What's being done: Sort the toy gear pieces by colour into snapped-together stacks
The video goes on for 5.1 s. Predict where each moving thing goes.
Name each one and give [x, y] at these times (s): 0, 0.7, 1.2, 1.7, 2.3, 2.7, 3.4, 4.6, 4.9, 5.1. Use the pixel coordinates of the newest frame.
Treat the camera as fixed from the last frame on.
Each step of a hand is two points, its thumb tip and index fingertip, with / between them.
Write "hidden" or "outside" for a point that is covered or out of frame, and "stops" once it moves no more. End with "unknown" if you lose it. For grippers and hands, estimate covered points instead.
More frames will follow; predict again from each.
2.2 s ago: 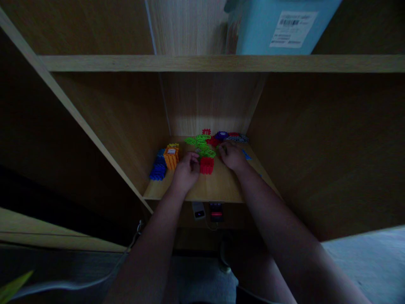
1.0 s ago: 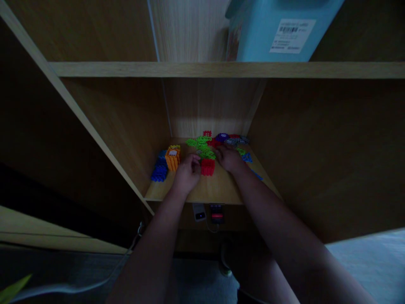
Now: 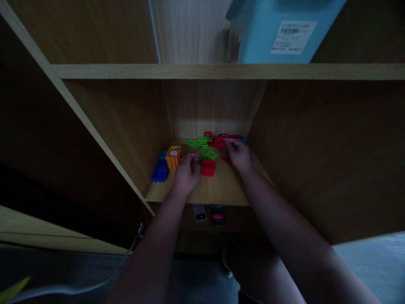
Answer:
red square gear piece: [228, 139] [214, 146] [206, 150] [196, 153] [214, 149] [212, 156] [207, 162] [208, 165] hidden hidden
red square gear piece: [220, 141] [206, 150] [200, 152] [194, 155] [201, 154] [191, 150] [195, 152] [204, 157] [202, 161] [202, 162]
left hand: [196, 164]/[199, 158] [202, 162]/[208, 154] [201, 160]/[202, 156] [191, 156]/[194, 160] [198, 160]/[201, 159] [187, 156]/[191, 151] [192, 157]/[196, 153] [197, 160]/[197, 150] [196, 160]/[202, 153] [195, 161]/[203, 154]
right hand: [225, 141]/[222, 140] [215, 148]/[216, 144] [211, 152]/[207, 152] [203, 163]/[198, 158] [214, 160]/[218, 148] [214, 162]/[215, 156] [209, 168]/[212, 164] [213, 161]/[215, 151] [209, 165]/[210, 149] [207, 170]/[207, 155]

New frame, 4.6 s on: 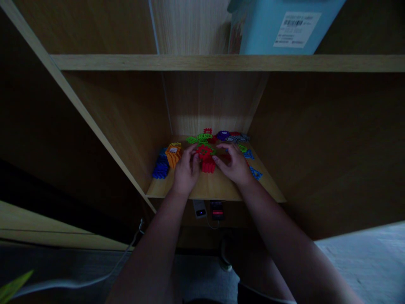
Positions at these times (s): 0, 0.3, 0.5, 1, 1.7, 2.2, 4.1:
left hand: [198, 156]/[197, 146] [196, 156]/[202, 149] [196, 157]/[204, 150] [196, 155]/[200, 148] [198, 157]/[203, 154] stops
right hand: [214, 157]/[216, 147] [210, 161]/[211, 145] [208, 166]/[208, 150] [212, 162]/[214, 151] [212, 164]/[213, 156] [212, 165]/[213, 157] [209, 137]/[210, 130]

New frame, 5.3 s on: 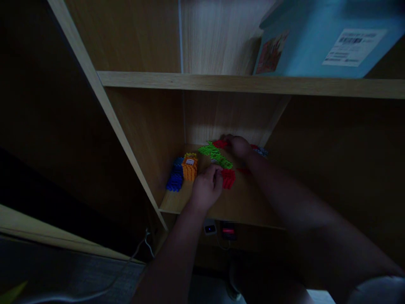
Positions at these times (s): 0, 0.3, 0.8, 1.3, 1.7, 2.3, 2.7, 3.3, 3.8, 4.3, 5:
red square gear piece: [223, 144] [229, 148] hidden hidden hidden [235, 161] [231, 165] [248, 168] [225, 171] [230, 178] [233, 169]
red square gear piece: [221, 144] [227, 148] hidden hidden hidden [230, 163] [222, 169] [227, 170] [223, 169] [228, 177] [214, 167]
left hand: [218, 173]/[223, 172] [218, 173]/[223, 172] [219, 173]/[223, 172] [219, 174]/[223, 172] [218, 173]/[223, 172] [225, 173]/[218, 158] [224, 172]/[220, 162] [223, 173]/[227, 170] [216, 168]/[218, 170] [222, 171]/[219, 183] [210, 167]/[213, 163]
right hand: [226, 146]/[223, 142] [230, 151]/[229, 149] [225, 156]/[217, 151] [221, 155]/[219, 153] [226, 152]/[226, 153] [238, 154]/[234, 151] [236, 159]/[226, 154] [248, 174]/[252, 171] [229, 185]/[221, 172] [232, 191]/[231, 181] [237, 177]/[244, 171]

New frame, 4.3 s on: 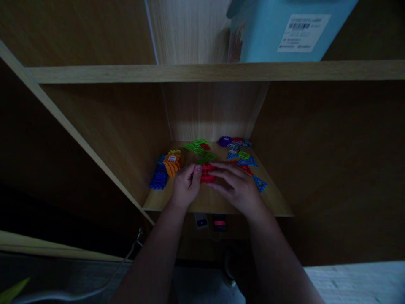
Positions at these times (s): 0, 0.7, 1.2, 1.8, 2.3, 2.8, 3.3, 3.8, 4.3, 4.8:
red square gear piece: [208, 172] [213, 163] [210, 166] [210, 167] [210, 167] [210, 168] hidden hidden hidden hidden
red square gear piece: [204, 171] [193, 163] [194, 162] [194, 162] [194, 163] [200, 162] [206, 166] [205, 170] [203, 172] [213, 163]
left hand: [200, 166]/[199, 178] [188, 163]/[192, 159] [190, 162]/[194, 159] [190, 162]/[194, 159] [190, 162]/[194, 159] [200, 165]/[198, 157] [200, 171]/[206, 172] [201, 172]/[207, 166] [198, 173]/[202, 164] [195, 164]/[199, 160]
right hand: [210, 184]/[206, 175] [216, 171]/[224, 164] [213, 172]/[222, 162] [214, 172]/[223, 162] [214, 173]/[222, 162] [220, 170]/[220, 160] [213, 176]/[208, 173] [211, 178]/[207, 177] [207, 183]/[210, 179] [216, 171]/[224, 164]

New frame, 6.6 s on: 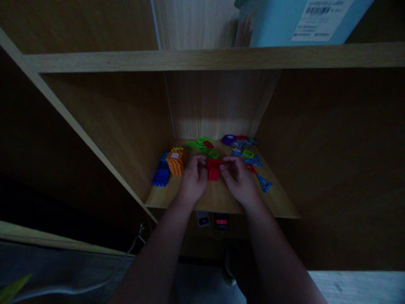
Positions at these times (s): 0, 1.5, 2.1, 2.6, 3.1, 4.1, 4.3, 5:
red square gear piece: [208, 144] [208, 144] [208, 144] [208, 144] [207, 144] [220, 132] [211, 130] [192, 142]
left hand: [202, 168]/[206, 160] [201, 167]/[205, 160] [200, 165]/[203, 159] [199, 165]/[203, 161] [198, 165]/[203, 162] [199, 164]/[203, 162] [199, 164]/[202, 160] [202, 169]/[188, 146]
right hand: [221, 167]/[223, 161] [227, 164]/[226, 165] [230, 163]/[228, 166] [239, 157]/[233, 160] [211, 146]/[213, 147] [222, 139]/[225, 129] [213, 138]/[217, 125] [195, 155]/[192, 135]

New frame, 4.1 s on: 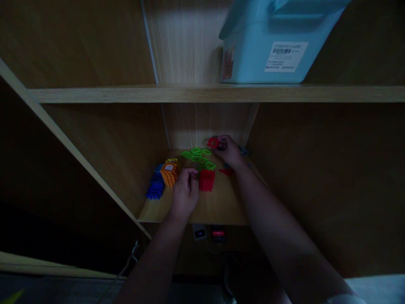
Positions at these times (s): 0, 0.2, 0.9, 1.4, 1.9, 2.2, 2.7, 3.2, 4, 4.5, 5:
red square gear piece: [213, 143] [204, 142] [185, 156] [204, 170] [210, 168] [208, 172] stops
left hand: [193, 176]/[197, 173] [193, 176]/[196, 172] [195, 182]/[181, 160] [206, 190]/[202, 165] [209, 187]/[199, 164] [196, 179]/[196, 165] [198, 182]/[201, 166] [200, 182]/[201, 168] [198, 182]/[201, 168] [195, 180]/[199, 168] [195, 181]/[199, 168]
right hand: [215, 150]/[218, 140] [207, 150]/[209, 137] [188, 168]/[185, 149] [212, 180]/[214, 166] [213, 178]/[217, 166] [211, 179]/[214, 169] [211, 180]/[214, 171] [211, 181]/[214, 171] [212, 180]/[213, 170] [229, 155]/[228, 154] [229, 152]/[228, 148]

